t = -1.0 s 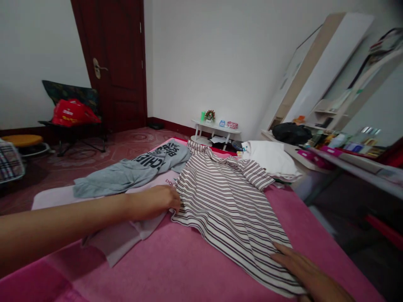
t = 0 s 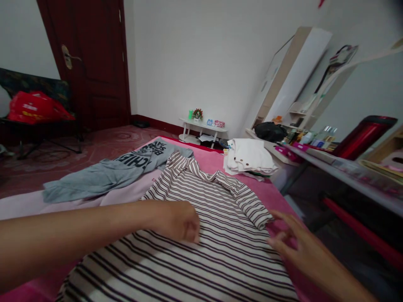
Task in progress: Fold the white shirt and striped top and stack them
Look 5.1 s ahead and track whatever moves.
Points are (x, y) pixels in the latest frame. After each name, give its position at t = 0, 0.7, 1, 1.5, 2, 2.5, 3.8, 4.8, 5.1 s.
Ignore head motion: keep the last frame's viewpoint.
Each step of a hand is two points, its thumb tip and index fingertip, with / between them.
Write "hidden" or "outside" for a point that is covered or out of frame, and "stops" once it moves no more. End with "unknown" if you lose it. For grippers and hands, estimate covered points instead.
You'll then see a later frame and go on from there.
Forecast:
white and dark striped top: (205, 239) (206, 217) (211, 216) (204, 213) (200, 214) (202, 211) (213, 217) (202, 224) (192, 221)
left hand: (188, 245)/(192, 243) (211, 182)/(209, 173) (212, 178)/(209, 171) (209, 176)/(208, 168) (191, 163)/(193, 158) (189, 156)/(190, 157) (210, 173)/(203, 165) (204, 190)/(198, 177) (178, 169)/(178, 164)

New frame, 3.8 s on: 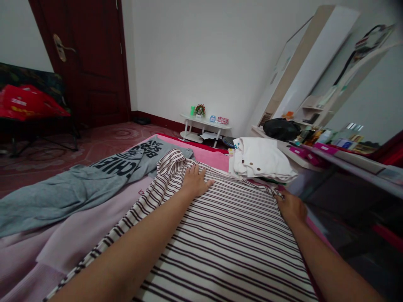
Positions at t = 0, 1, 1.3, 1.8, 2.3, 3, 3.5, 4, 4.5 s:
white and dark striped top: (217, 233) (203, 247) (191, 244) (197, 239) (193, 243) (204, 272) (210, 281) (226, 243) (223, 232)
left hand: (214, 180)/(205, 169) (207, 204)/(198, 185) (173, 176)/(174, 169) (169, 164)/(165, 161) (173, 148)/(173, 148) (100, 288)/(126, 248) unknown
right hand: (276, 192)/(278, 191) (221, 194)/(224, 186) (223, 194)/(223, 188) (223, 194)/(224, 188) (223, 194)/(223, 189) (214, 193)/(218, 183) (198, 184)/(202, 176) (218, 183)/(220, 174) (224, 188)/(222, 178)

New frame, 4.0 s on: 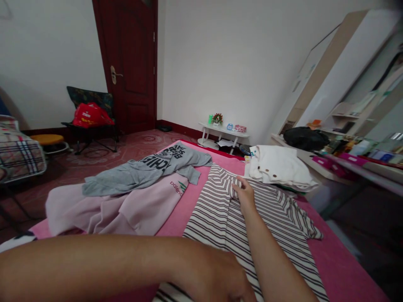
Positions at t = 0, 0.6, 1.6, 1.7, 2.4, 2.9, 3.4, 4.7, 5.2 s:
white and dark striped top: (239, 231) (237, 227) (239, 216) (238, 217) (247, 246) (233, 267) (235, 267) (227, 251) (229, 230)
left hand: (239, 289)/(243, 298) (228, 198)/(227, 186) (228, 196)/(223, 183) (229, 197)/(224, 184) (230, 202)/(227, 189) (222, 180)/(218, 167) (230, 200)/(235, 185) (227, 181)/(232, 179) (231, 183)/(226, 192)
right hand: (233, 184)/(235, 177) (238, 189)/(237, 181) (223, 168)/(222, 171) (223, 168)/(221, 170) (305, 221)/(314, 226) (260, 201)/(256, 183) outside outside (247, 182)/(248, 177)

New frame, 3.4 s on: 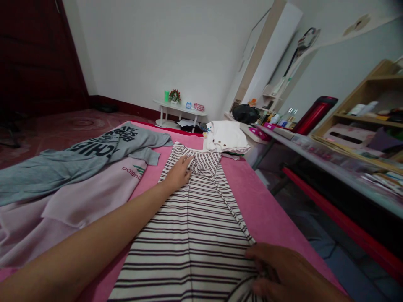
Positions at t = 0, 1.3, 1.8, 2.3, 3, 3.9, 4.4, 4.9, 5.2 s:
white and dark striped top: (195, 218) (188, 210) (192, 195) (192, 191) (190, 201) (186, 213) (182, 210) (185, 203) (193, 182)
left hand: (190, 171)/(193, 157) (186, 156)/(191, 153) (190, 157)/(187, 166) (189, 155)/(185, 165) (181, 164)/(186, 160) (163, 184)/(179, 176) outside/(163, 300) (162, 243)/(168, 264) (175, 158)/(172, 161)
right hand: (263, 289)/(245, 259) (194, 271)/(192, 265) (204, 154)/(205, 149) (196, 152)/(197, 152) (186, 158)/(188, 153) (217, 219)/(199, 212) (210, 275)/(195, 278) (226, 252)/(219, 259) (206, 162)/(206, 162)

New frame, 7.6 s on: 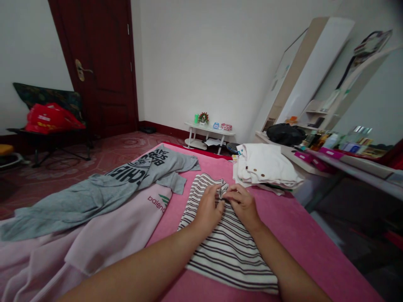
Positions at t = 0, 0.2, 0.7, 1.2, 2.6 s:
left hand: (221, 203)/(223, 187) (221, 203)/(225, 197) (218, 197)/(222, 193) (218, 196)/(218, 189) (227, 211)/(228, 199)
right hand: (228, 196)/(223, 198) (225, 199)/(220, 201) (224, 197)/(220, 197) (223, 198)/(219, 197) (236, 193)/(242, 187)

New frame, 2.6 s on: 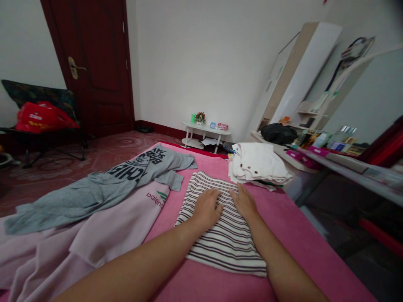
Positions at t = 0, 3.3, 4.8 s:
white and dark striped top: (222, 225) (211, 228) (225, 221)
left hand: (222, 205)/(223, 194) (191, 188)/(183, 184) (225, 199)/(222, 203)
right hand: (231, 189)/(236, 183) (228, 205)/(232, 193) unknown

